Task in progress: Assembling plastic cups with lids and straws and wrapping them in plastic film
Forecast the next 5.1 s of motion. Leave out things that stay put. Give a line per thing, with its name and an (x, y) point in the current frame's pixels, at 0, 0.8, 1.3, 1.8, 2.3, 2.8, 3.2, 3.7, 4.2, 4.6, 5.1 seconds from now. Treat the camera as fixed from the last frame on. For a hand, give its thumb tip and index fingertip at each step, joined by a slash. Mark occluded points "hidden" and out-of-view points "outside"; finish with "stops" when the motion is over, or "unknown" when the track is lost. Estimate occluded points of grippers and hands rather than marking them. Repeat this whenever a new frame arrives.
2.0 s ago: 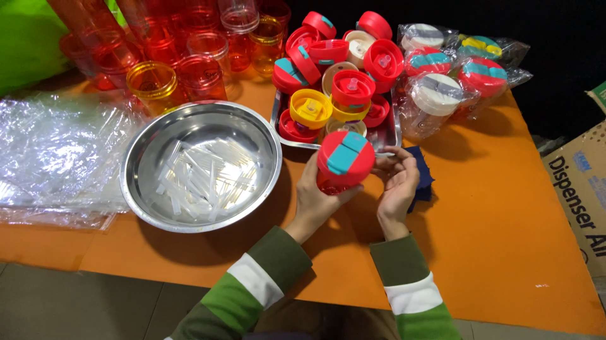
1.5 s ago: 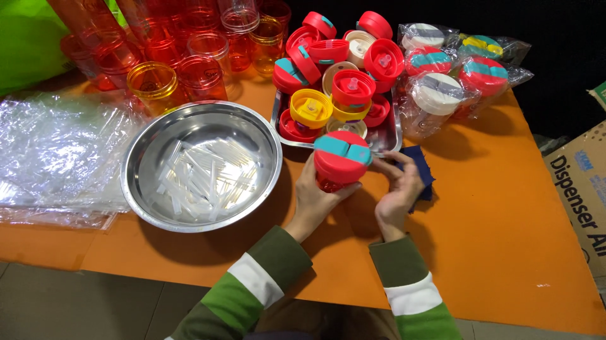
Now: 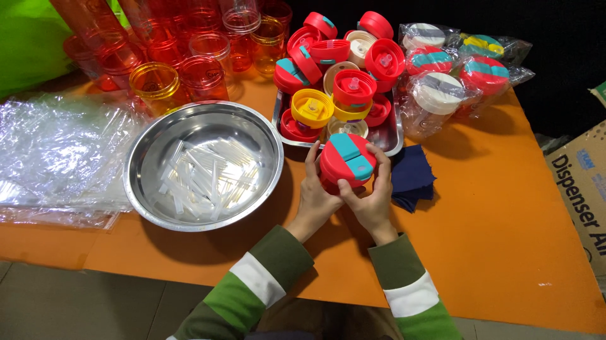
red plastic cup with red and teal lid: (345, 165) (350, 169) (347, 173) (349, 166) (349, 166) (349, 166) (349, 166) (356, 171) (441, 159) (447, 152) (444, 149)
clear plastic bag: hidden hidden hidden hidden hidden (100, 132) (216, 131) (278, 142) (346, 130) (360, 187) (362, 193)
left hand: (354, 189)/(316, 142) (354, 197)/(322, 138) (279, 188)/(264, 154) (150, 130)/(120, 122) (141, 124)/(135, 157) (156, 134)/(121, 124) (247, 166)/(248, 150) (323, 192)/(323, 162) (350, 177)/(363, 171) (372, 218)/(371, 192) (353, 201)/(349, 176)
right hand: (340, 181)/(372, 145) (332, 186)/(368, 158) (310, 191)/(309, 179) (241, 152)/(253, 130) (254, 148)/(254, 137) (264, 150)/(262, 141) (343, 181)/(346, 174) (339, 200)/(369, 161) (406, 165)/(449, 159) (414, 157)/(464, 152) (426, 156)/(496, 158)

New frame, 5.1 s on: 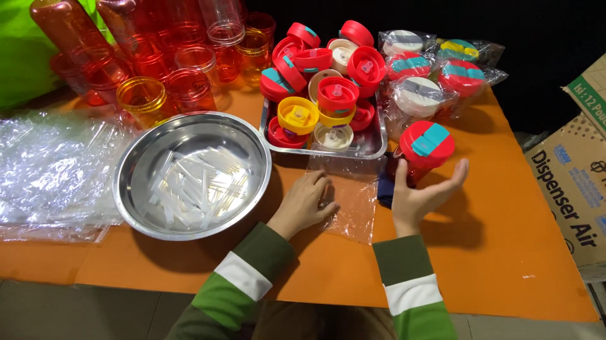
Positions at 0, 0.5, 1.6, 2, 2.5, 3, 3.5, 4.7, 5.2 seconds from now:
red plastic cup with red and teal lid: (420, 152) (420, 152) (420, 152) (420, 152) (420, 152) (420, 152) (422, 153) (418, 174) (410, 192)
clear plastic bag: (345, 198) (338, 207) (319, 208) (319, 207) (325, 202) (336, 209) (333, 204) (323, 215) (320, 214)
left hand: (336, 207)/(331, 183) (313, 198)/(317, 185) (326, 205)/(319, 190) (327, 203)/(320, 180) (327, 202)/(316, 173) (318, 204)/(313, 174) (365, 232)/(362, 204) (368, 216)/(362, 202) (365, 214)/(355, 204)
right hand: (403, 161)/(465, 161) (336, 193)/(341, 180) (327, 196)/(341, 196) (330, 193)/(338, 196) (354, 181)/(356, 182) (414, 180)/(414, 180) (411, 161)/(438, 143) (462, 165)/(431, 157) (449, 170)/(418, 172)

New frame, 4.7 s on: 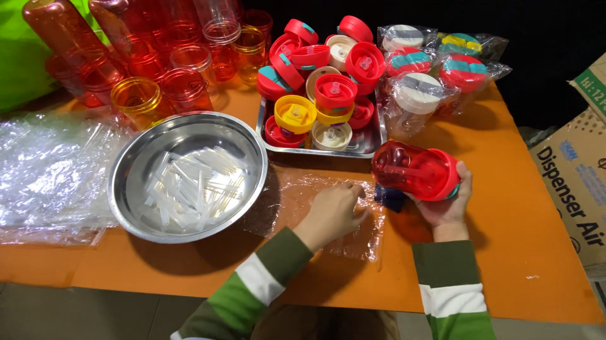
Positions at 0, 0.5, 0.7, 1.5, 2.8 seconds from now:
red plastic cup with red and teal lid: (417, 172) (409, 190) (400, 191) (396, 186) (376, 190)
clear plastic bag: (320, 213) (317, 213) (310, 211) (313, 197) (321, 182)
left hand: (365, 214)/(359, 201) (363, 213)/(352, 203) (360, 210)/(351, 204) (349, 178)/(347, 180) (362, 215)/(372, 168)
right hand: (462, 162)/(430, 154) (449, 167)/(417, 169) (434, 164)/(405, 172) (427, 169)/(412, 163) (376, 209)/(404, 172)

